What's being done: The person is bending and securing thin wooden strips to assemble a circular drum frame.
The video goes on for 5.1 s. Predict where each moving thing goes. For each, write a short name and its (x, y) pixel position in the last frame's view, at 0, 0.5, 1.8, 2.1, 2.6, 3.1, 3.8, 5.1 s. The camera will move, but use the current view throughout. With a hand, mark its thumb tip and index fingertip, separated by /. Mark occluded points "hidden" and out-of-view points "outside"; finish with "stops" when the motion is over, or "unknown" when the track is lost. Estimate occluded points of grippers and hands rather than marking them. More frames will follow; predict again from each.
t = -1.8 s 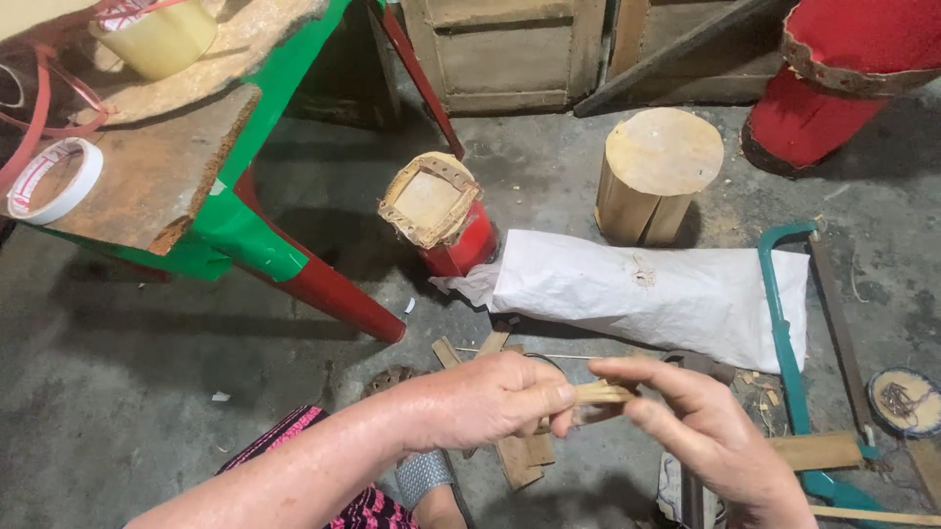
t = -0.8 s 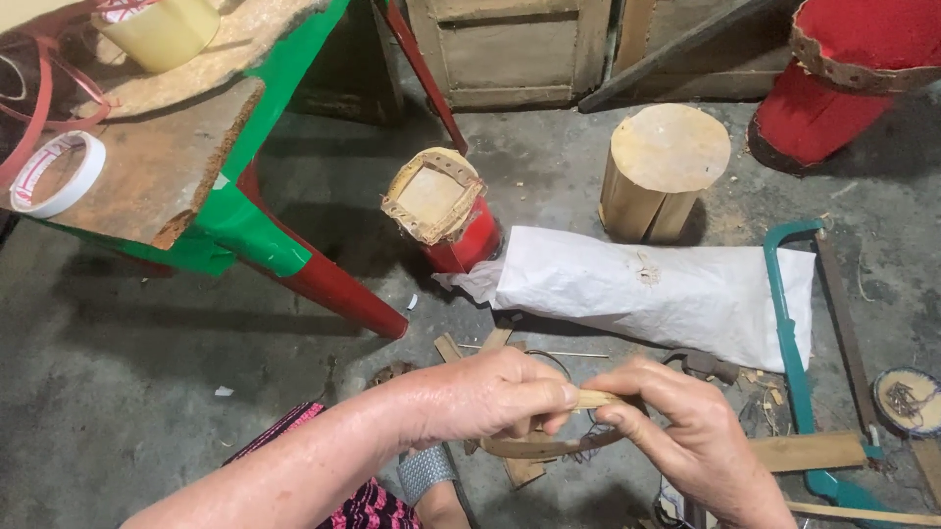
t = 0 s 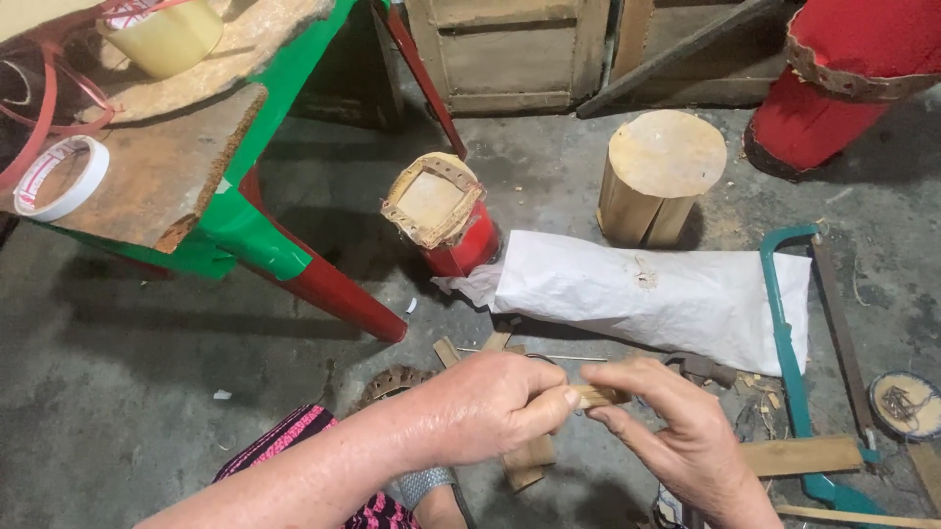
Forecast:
thin bamboo strips (hoop): (588, 397) (588, 403) (582, 457) (587, 456) (576, 411) (572, 400) (446, 285) (640, 293)
purple string: hidden hidden hidden hidden hidden hidden (638, 397) (728, 328)
left hand: (577, 395)/(526, 418) (572, 400)/(530, 423) (570, 464)/(547, 453) (564, 450)/(538, 448) (562, 399)/(546, 420) (568, 394)/(551, 429) (401, 263)/(425, 297) (585, 267)/(610, 305)
right hand: (597, 409)/(590, 374) (620, 403)/(590, 384) (599, 449)/(598, 459) (599, 441)/(599, 457) (587, 426)/(573, 397) (583, 403)/(575, 399) (579, 399)/(585, 385) (755, 371)/(744, 329)

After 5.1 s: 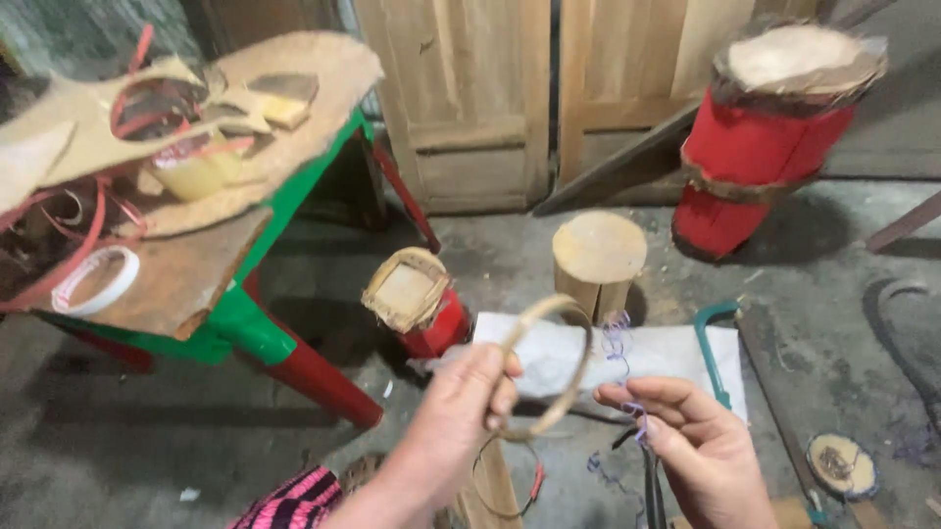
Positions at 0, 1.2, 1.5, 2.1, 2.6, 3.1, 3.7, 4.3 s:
thin bamboo strips (hoop): (538, 367) (566, 439) (563, 451) (556, 472) (565, 471) (576, 484) (580, 483) (559, 498)
purple string: (622, 389) (616, 342) (619, 440) (621, 445) (627, 453) (618, 479) (625, 483) (619, 474)
left hand: (495, 351)/(517, 380) (500, 409)/(524, 444) (514, 420)/(525, 467) (523, 437)/(537, 481) (546, 441)/(559, 485) (548, 461)/(553, 512) (561, 477)/(597, 488) (532, 414)/(559, 430)
right hand: (642, 424)/(632, 389) (683, 371)/(670, 372) (633, 389)/(625, 399) (614, 410)/(624, 422) (627, 410)/(637, 412) (612, 446)/(616, 452) (615, 425)/(625, 438) (651, 383)/(659, 401)

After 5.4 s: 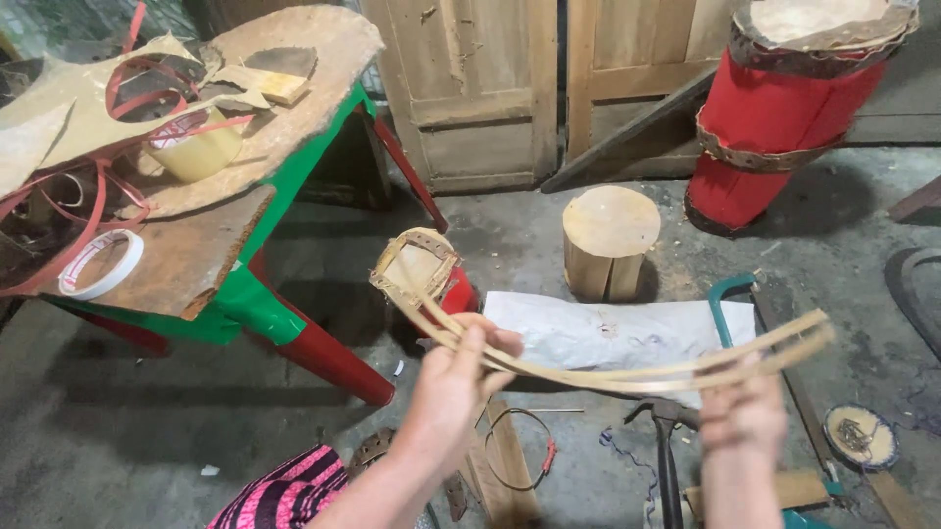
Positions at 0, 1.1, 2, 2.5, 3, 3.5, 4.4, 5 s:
thin bamboo strips (hoop): (603, 379) (513, 364) (561, 384) (543, 396) (557, 409) (557, 395) (517, 397) (515, 435)
left hand: (481, 331)/(503, 343) (388, 329)/(409, 322) (386, 322)/(414, 301) (388, 320)/(411, 297) (410, 327)/(433, 303) (416, 333)/(430, 305) (395, 330)/(408, 301) (381, 331)/(416, 334)
right hand: (728, 371)/(722, 359) (679, 337)/(667, 320) (721, 331)/(712, 310) (721, 333)/(706, 316) (738, 330)/(726, 315) (708, 337)/(703, 322) (721, 340)/(683, 317) (643, 358)/(618, 336)

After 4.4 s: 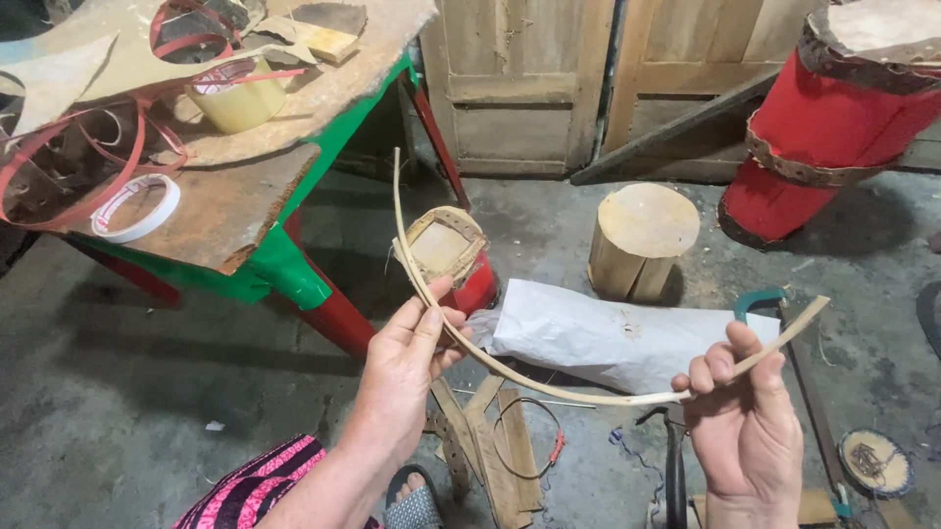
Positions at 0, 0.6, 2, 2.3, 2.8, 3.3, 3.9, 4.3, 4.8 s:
thin bamboo strips (hoop): (556, 391) (548, 428) (521, 462) (526, 471) (529, 480) (530, 490) (532, 494) (537, 490) (534, 464)
left hand: (438, 309)/(450, 280) (424, 308)/(459, 316) (512, 430)/(453, 449) (510, 439)/(464, 478) (514, 442)/(483, 489) (515, 462)/(488, 504) (520, 456)/(494, 509) (530, 454)/(491, 511) (517, 429)/(501, 479)
right hand: (775, 356)/(735, 328) (686, 365)/(657, 340) (604, 433)/(569, 422) (588, 453)/(558, 453) (582, 475)/(546, 466) (573, 490)/(536, 484) (576, 497)/(537, 487) (567, 496)/(530, 485) (585, 425)/(539, 412)

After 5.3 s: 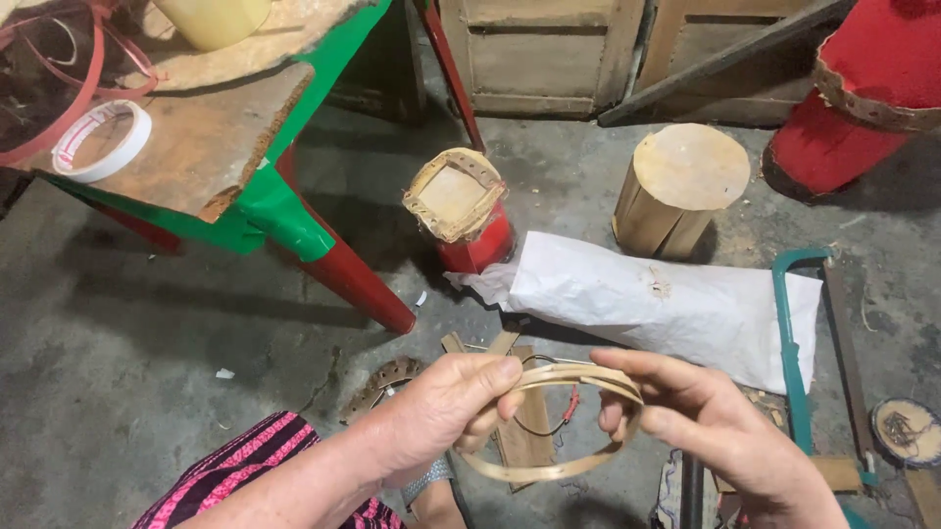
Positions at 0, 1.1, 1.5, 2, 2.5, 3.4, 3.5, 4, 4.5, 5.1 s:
thin bamboo strips (hoop): (550, 423) (547, 423) (544, 424) (551, 443) (547, 444) (544, 419) (545, 417) (556, 425) (551, 425) (557, 417)
left hand: (517, 359)/(507, 417) (519, 342)/(508, 390) (521, 345)/(509, 392) (531, 362)/(517, 404) (528, 347)/(513, 402) (513, 344)/(505, 384) (514, 341)/(505, 382) (525, 345)/(520, 388) (527, 351)/(519, 398) (537, 365)/(524, 422)
right hand: (641, 403)/(593, 354) (609, 365)/(588, 357) (606, 371)/(578, 342) (595, 379)/(563, 366) (590, 380)/(560, 369) (643, 363)/(597, 336) (613, 383)/(593, 336) (594, 381)/(593, 384) (602, 385)/(603, 342) (611, 395)/(602, 384)

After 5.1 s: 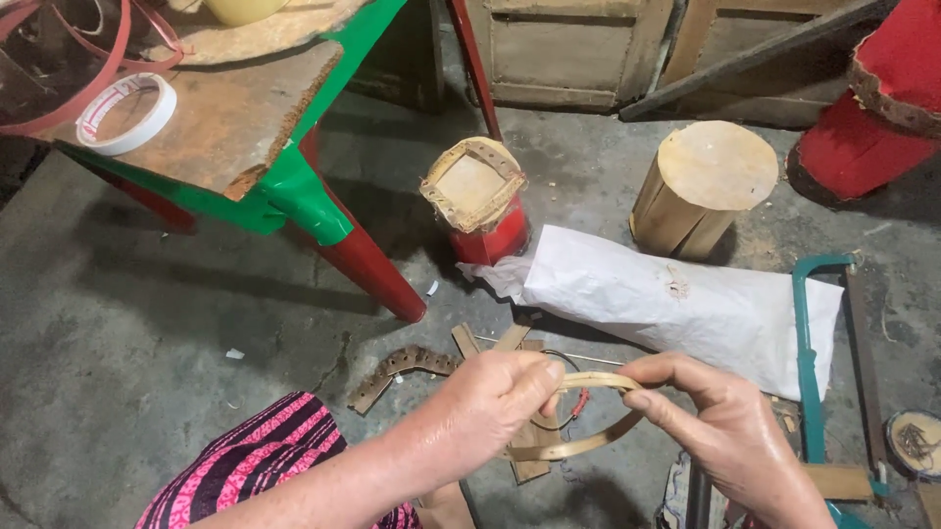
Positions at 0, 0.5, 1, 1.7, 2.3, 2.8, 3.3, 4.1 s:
thin bamboo strips (hoop): (576, 416) (587, 412) (587, 426) (588, 428) (619, 410) (611, 418) (633, 465) (623, 464)
left hand: (560, 362)/(545, 420) (564, 372)/(543, 426) (562, 419)/(544, 460) (574, 425)/(530, 454) (587, 412)/(568, 451) (590, 438)/(560, 460) (590, 456)/(562, 492) (591, 431)/(564, 477)
right hand: (630, 396)/(620, 384) (655, 385)/(616, 375) (616, 417)/(616, 454) (614, 418)/(605, 447) (715, 385)/(659, 354) (693, 415)/(668, 397) (687, 453)/(668, 461) (673, 450)/(672, 460)

